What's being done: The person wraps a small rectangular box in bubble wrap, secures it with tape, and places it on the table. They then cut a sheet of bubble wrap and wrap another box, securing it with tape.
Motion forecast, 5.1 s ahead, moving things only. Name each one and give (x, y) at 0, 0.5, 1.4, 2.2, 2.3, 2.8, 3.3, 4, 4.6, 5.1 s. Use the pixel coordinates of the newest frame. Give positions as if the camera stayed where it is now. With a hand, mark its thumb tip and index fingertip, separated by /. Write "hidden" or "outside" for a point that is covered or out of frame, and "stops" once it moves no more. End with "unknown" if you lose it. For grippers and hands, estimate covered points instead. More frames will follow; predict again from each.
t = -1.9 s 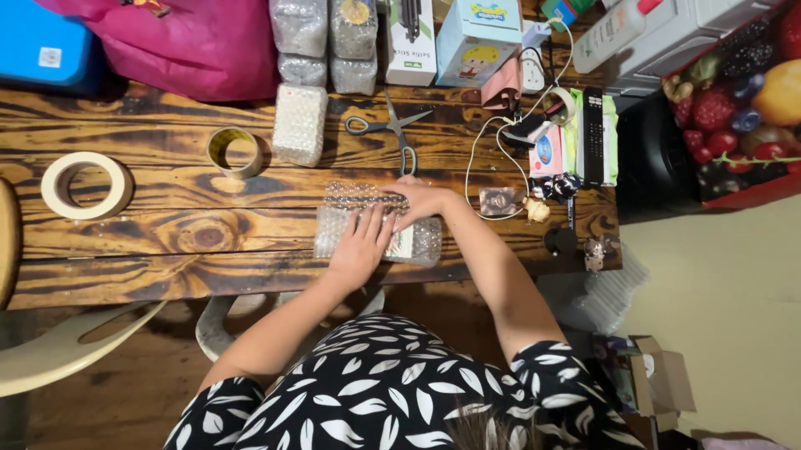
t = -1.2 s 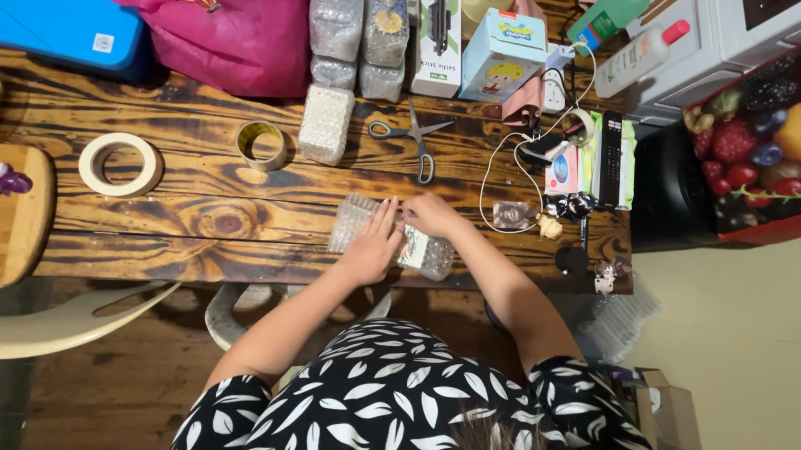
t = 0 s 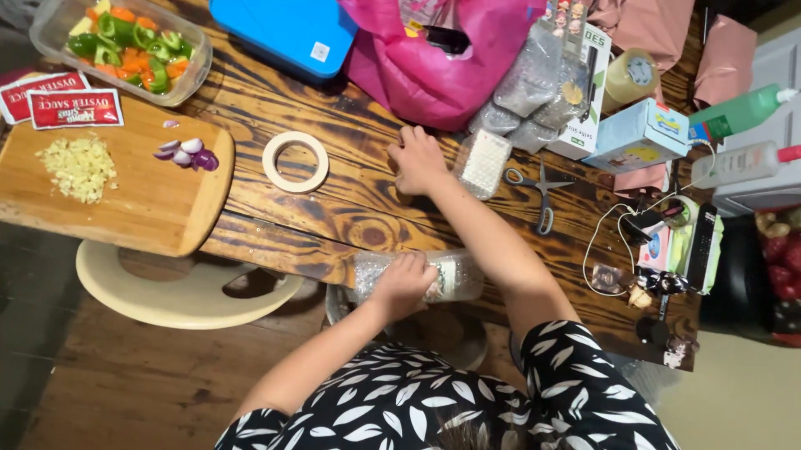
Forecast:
small box in bubble wrap: (419, 276) (424, 275) (463, 255) (469, 269) (470, 270) (474, 273) (470, 268) (469, 264) (467, 263) (471, 253)
clear tape roll with yellow core: (411, 172) (419, 172) (523, 315) (461, 316) (462, 315) (466, 313) (457, 308) (450, 301) (446, 300) (453, 294)
left hand: (425, 296)/(426, 276) (434, 296)/(434, 279) (456, 294)/(462, 274) (470, 278)/(470, 271) (471, 276)/(469, 270) (476, 264)/(472, 262) (477, 262)/(471, 260) (471, 273)/(478, 265) (455, 284)/(480, 267) (443, 277)/(486, 277)
right hand: (401, 177)/(395, 156) (409, 155)/(411, 149) (535, 304)/(540, 303) (480, 275)/(483, 273) (486, 283)/(493, 281) (447, 331)/(441, 321) (447, 316)/(434, 315) (438, 313)/(425, 308) (438, 309)/(424, 308) (448, 301)/(436, 301)

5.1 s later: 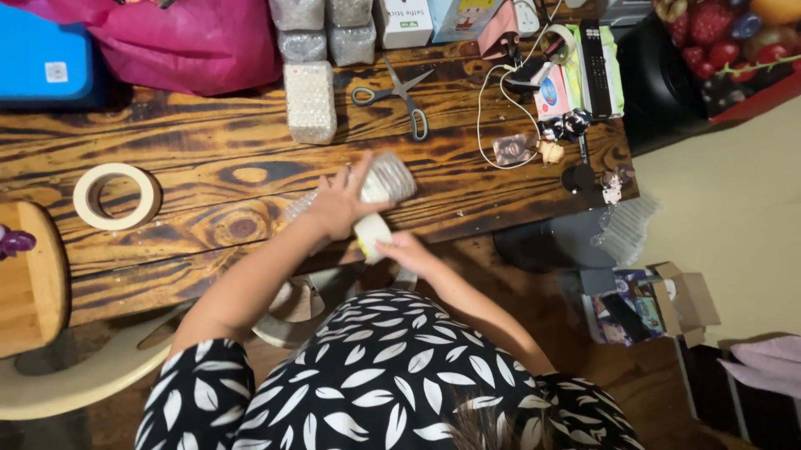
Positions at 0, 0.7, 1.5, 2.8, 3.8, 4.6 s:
small box in bubble wrap: (359, 190) (337, 209) (339, 193) (323, 207) (313, 213) (338, 218)
clear tape roll with yellow core: (373, 236) (376, 235) (381, 231) (360, 215) stops
left hand: (347, 228)/(387, 204) (335, 227)/(342, 174) (358, 246)/(377, 207) (355, 236)/(362, 187) (311, 243)/(305, 194) (347, 233)/(339, 189)
right hand: (376, 245)/(369, 250) (374, 216)/(388, 232) (370, 215)/(382, 223) (359, 200)/(368, 205) (347, 194)/(364, 200) (371, 196)/(370, 196)

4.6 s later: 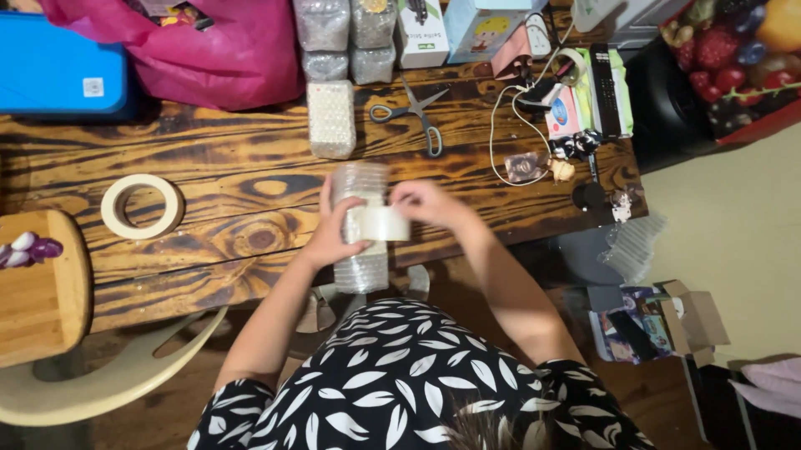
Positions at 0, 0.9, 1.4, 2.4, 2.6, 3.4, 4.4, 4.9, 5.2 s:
clear tape roll with yellow core: (386, 224) (393, 214) (424, 205) (440, 199) (440, 199) (440, 199) (440, 199) (440, 199) (424, 182)
gray-handled scissors: (416, 110) (416, 110) (416, 110) (521, 147) (509, 189) (404, 247) (472, 211) (479, 212) (479, 212)
left hand: (368, 242)/(362, 199) (367, 235)/(379, 201) (398, 207)/(403, 185) (376, 224)/(396, 212) (374, 221)/(392, 206) (375, 225)/(395, 204) (389, 218)/(400, 198) (395, 187)/(399, 195) (391, 183)/(394, 188)
right hand: (394, 207)/(391, 207) (380, 206)/(392, 208) (410, 196)/(415, 195) (529, 168)/(532, 146) (501, 218)/(496, 196) (419, 272)/(413, 277) (468, 231)/(473, 217) (372, 241)/(373, 217) (451, 200)/(445, 187)

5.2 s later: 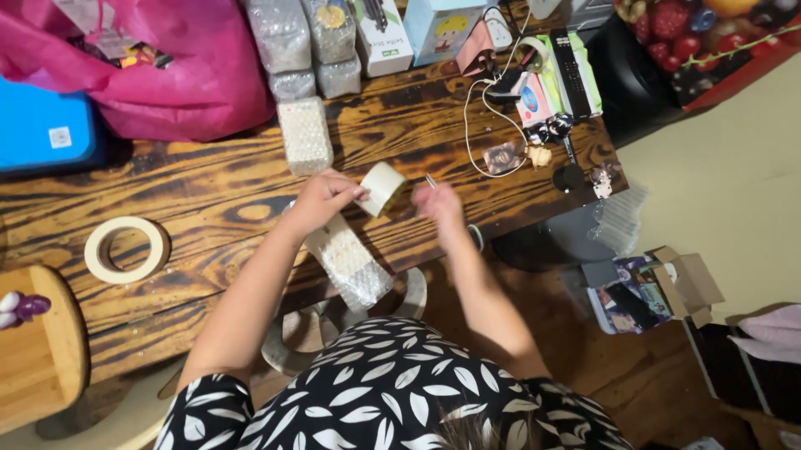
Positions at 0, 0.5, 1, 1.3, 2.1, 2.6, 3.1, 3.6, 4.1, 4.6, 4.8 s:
small box in bubble wrap: (342, 255) (342, 255) (342, 255) (342, 255) (336, 214) (371, 203) (359, 204) (360, 200) (373, 204) (370, 206) (365, 205)
clear tape roll with yellow core: (380, 189) (438, 156) (449, 130) (435, 129) stops
left hand: (358, 193)/(363, 197) (406, 165)/(401, 170) (408, 173)/(408, 168) (286, 230)/(274, 218) (335, 214)/(323, 207) (362, 243)/(359, 213) (359, 240)/(344, 193) (360, 233)/(344, 188) (362, 233)/(368, 214) (355, 235)/(363, 217) (360, 234)/(360, 212)
right hand: (424, 200)/(416, 188) (442, 179)/(442, 168) (441, 156)/(448, 144) (390, 190)/(384, 184) (354, 211)/(349, 204) (395, 240)/(379, 207) (393, 241)/(363, 204) (401, 227)/(369, 208) (387, 215)/(384, 199) (392, 213)/(376, 202) (395, 224)/(372, 202)

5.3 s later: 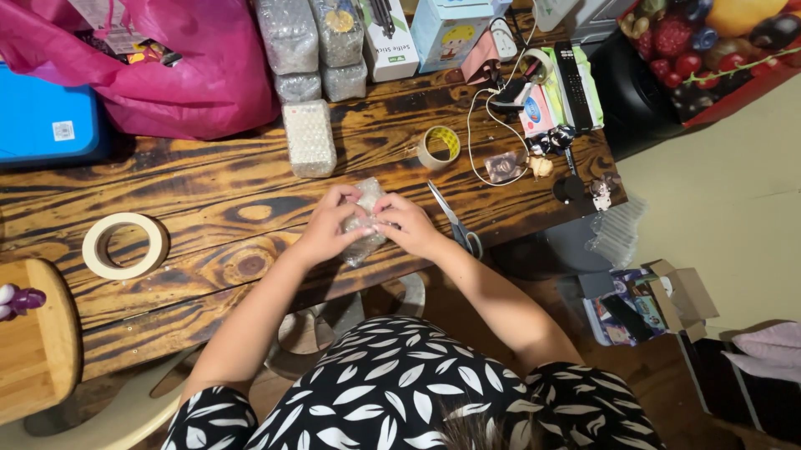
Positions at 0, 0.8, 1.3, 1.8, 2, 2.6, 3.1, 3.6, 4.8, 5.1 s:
small box in bubble wrap: (363, 222) (365, 217) (366, 225) (365, 227) (366, 225) (368, 220) (365, 219) (379, 220) stops
clear tape roll with yellow core: (438, 148) (438, 148) (438, 148) (438, 148) (438, 148) (438, 148) (423, 144) (418, 195) (431, 177) (429, 174)
left hand: (368, 233)/(362, 219) (366, 216)/(362, 178) (372, 221)/(363, 204) (364, 214)/(358, 203) (365, 220)/(362, 194) (363, 211)/(364, 207) (360, 209)/(360, 209) (380, 188)/(375, 188) (389, 173)/(389, 174) (395, 173)/(391, 178)
right hand: (378, 230)/(375, 222) (380, 211)/(386, 186) (377, 204)/(378, 187) (376, 215)/(372, 197) (378, 216)/(372, 208) (410, 180)/(401, 169) (411, 134)/(414, 131) (393, 202)/(396, 195) (383, 194)/(382, 191) (380, 193)/(379, 188)

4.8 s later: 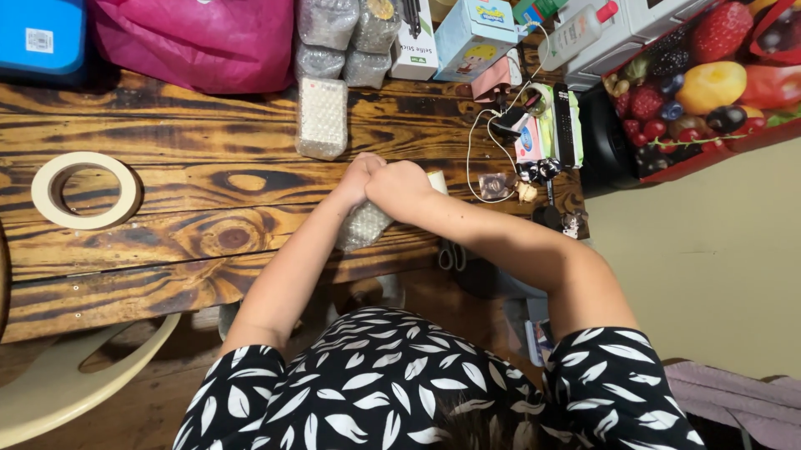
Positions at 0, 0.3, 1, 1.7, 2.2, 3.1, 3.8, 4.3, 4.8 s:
small box in bubble wrap: (365, 221) (367, 222) (370, 219) (384, 231) (385, 233) (363, 239) (352, 234) (356, 233) (363, 227)
clear tape roll with yellow core: (433, 186) (434, 183) (411, 205) (420, 187) (410, 199) hidden (386, 208) (387, 215) (394, 215)
left hand: (387, 173)/(386, 173) (392, 173)/(387, 177) (385, 183)/(386, 181) (387, 206)/(392, 214) (391, 221)/(381, 223) (400, 266)/(403, 184) (332, 261)/(316, 213) (339, 263)/(327, 211) (377, 252)/(367, 187)
right hand: (384, 192)/(384, 189) (384, 191)/(385, 185) (392, 212)/(392, 190) (399, 181)/(422, 178) (390, 187)/(409, 191) (375, 198)/(387, 210) (362, 211)/(370, 209) (375, 218)/(390, 224) (382, 217)/(388, 210)

